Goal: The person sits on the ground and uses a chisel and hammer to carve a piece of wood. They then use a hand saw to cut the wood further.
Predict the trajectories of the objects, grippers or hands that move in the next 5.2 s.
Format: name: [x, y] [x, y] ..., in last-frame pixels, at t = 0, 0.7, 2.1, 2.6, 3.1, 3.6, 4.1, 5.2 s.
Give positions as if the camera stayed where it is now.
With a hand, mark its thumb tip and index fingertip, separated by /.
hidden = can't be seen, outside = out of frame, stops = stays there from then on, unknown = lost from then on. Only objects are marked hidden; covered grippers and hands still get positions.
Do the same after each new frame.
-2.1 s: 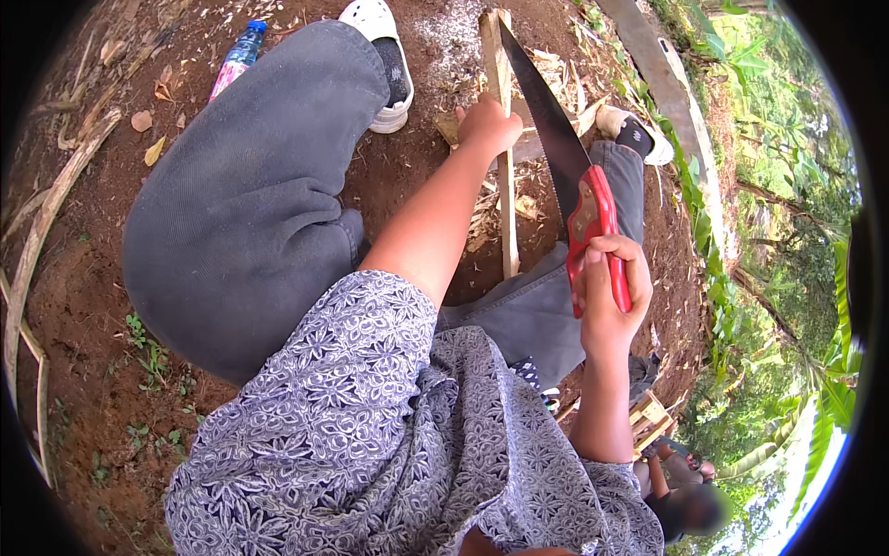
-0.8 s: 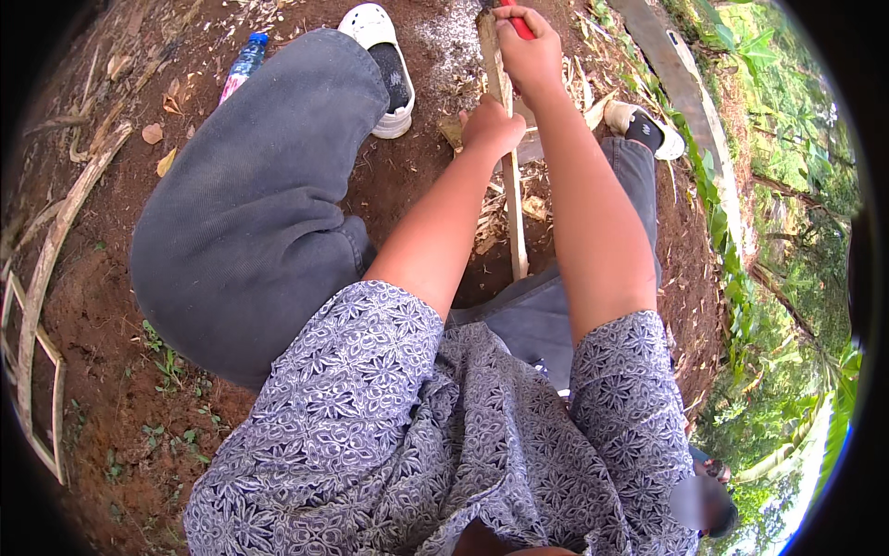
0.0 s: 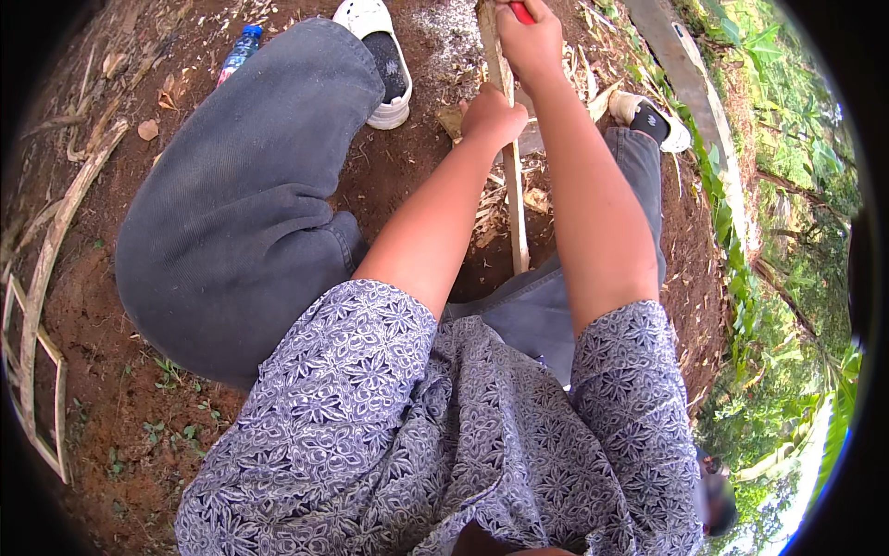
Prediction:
hand saw with red handle: [517, 10] hidden [565, 155] [521, 51] [532, 59] [571, 129] [514, 30] [554, 107]
right hand: [505, 3]/outside outside [580, 201]/[579, 196] [529, 64]/[527, 57] [534, 54]/[531, 49] [597, 168]/[590, 158] [503, 0]/outside [579, 146]/[577, 136]

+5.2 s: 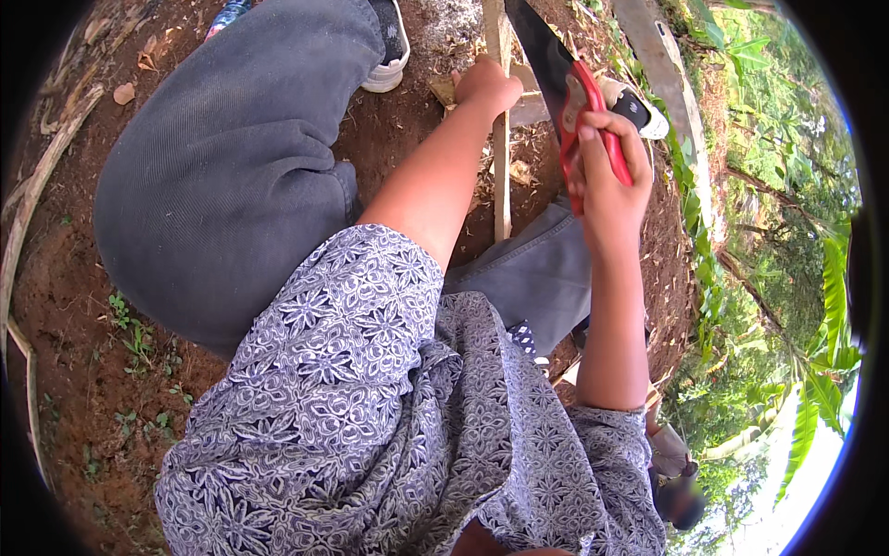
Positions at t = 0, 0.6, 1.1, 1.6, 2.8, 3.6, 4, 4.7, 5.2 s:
hand saw with red handle: [563, 86] [527, 13] [553, 72] [561, 83] [525, 44] [558, 76] [525, 3] [680, 315] [767, 350]
long pale wooden strip: [500, 114] [502, 120] [502, 128] [498, 116] [509, 133] [501, 128] [503, 119] [503, 103] [495, 123]
left hand: [506, 81]/[483, 68] [514, 88]/[482, 71] [512, 88]/[478, 70] [506, 80]/[483, 66] [518, 89]/[495, 77] [505, 83]/[482, 70] [512, 78]/[489, 69] [516, 79]/[489, 75] [507, 77]/[459, 52]
right hand: [582, 124]/[581, 115] [529, 3]/outside [578, 95]/[575, 86] [577, 107]/[575, 97] [534, 8]/[533, 4] [585, 86]/[580, 77] [530, 26]/[526, 21] [653, 425]/[663, 418] [696, 499]/[715, 489]

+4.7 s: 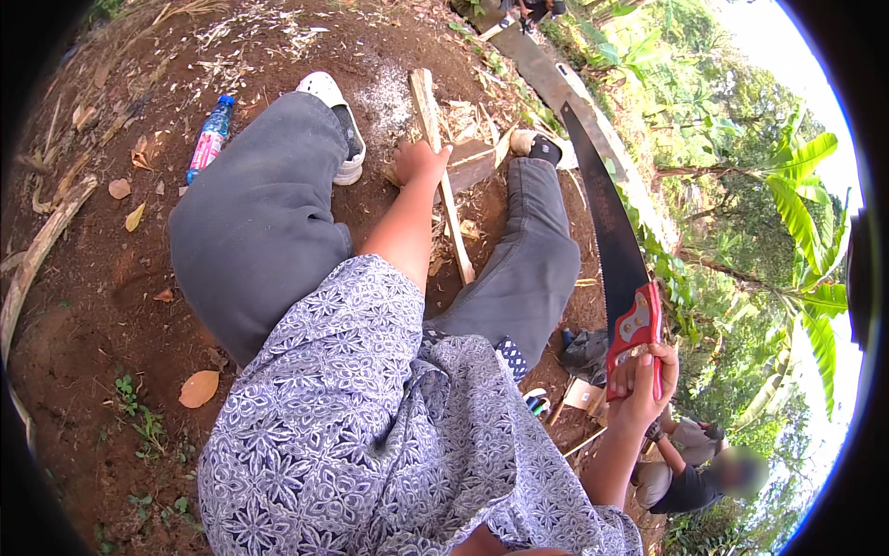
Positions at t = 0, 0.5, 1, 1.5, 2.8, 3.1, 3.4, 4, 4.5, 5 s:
hand saw with red handle: [621, 264] [698, 242] [658, 197] [650, 215] [530, 138] [520, 132] [493, 92] [448, 98] [470, 123] [455, 112]
long pale wooden strip: [442, 174] [440, 191] [444, 177] [440, 187] [435, 195] stops
left hand: [448, 151]/[426, 154] [440, 152]/[399, 140] [449, 134]/[438, 135] [436, 142]/[427, 149] [440, 160]/[421, 149] [442, 160]/[424, 152] [437, 159]/[420, 154] [439, 153]/[423, 150] [434, 158]/[418, 158] [443, 158]/[417, 148]
right hand: [645, 357]/[650, 347] [718, 387]/[728, 369] [693, 280]/[696, 263] [694, 297]/[695, 278] [590, 157]/[576, 145] [581, 151]/[564, 139] [533, 75]/[515, 71] [455, 112]/[449, 108] [494, 118]/[481, 112] [466, 104]/[458, 98]

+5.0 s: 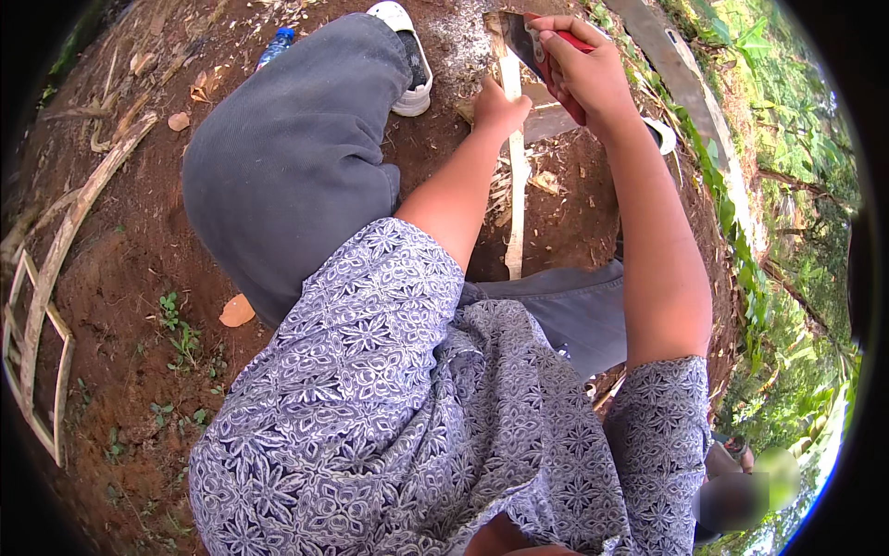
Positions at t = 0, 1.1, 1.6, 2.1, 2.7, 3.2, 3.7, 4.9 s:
hand saw with red handle: [531, 44] [531, 48] [520, 60] [753, 371] [636, 375] [583, 320] [550, 359] hidden
long pale wooden strip: [515, 142] [501, 141] [506, 143] [504, 127] [555, 94] outside hidden [496, 106]
left hand: [525, 99]/[498, 86] [510, 94]/[489, 88] [514, 90]/[491, 86] [515, 80]/[500, 81] [618, 13]/[598, 20] unknown
right hand: [541, 35]/[532, 28] [564, 43]/[552, 36] [539, 90]/[535, 82] [731, 474]/[747, 425] [572, 411]/[586, 397] [526, 366]/[530, 356] [571, 376]/[574, 371] [584, 374]/[586, 378]

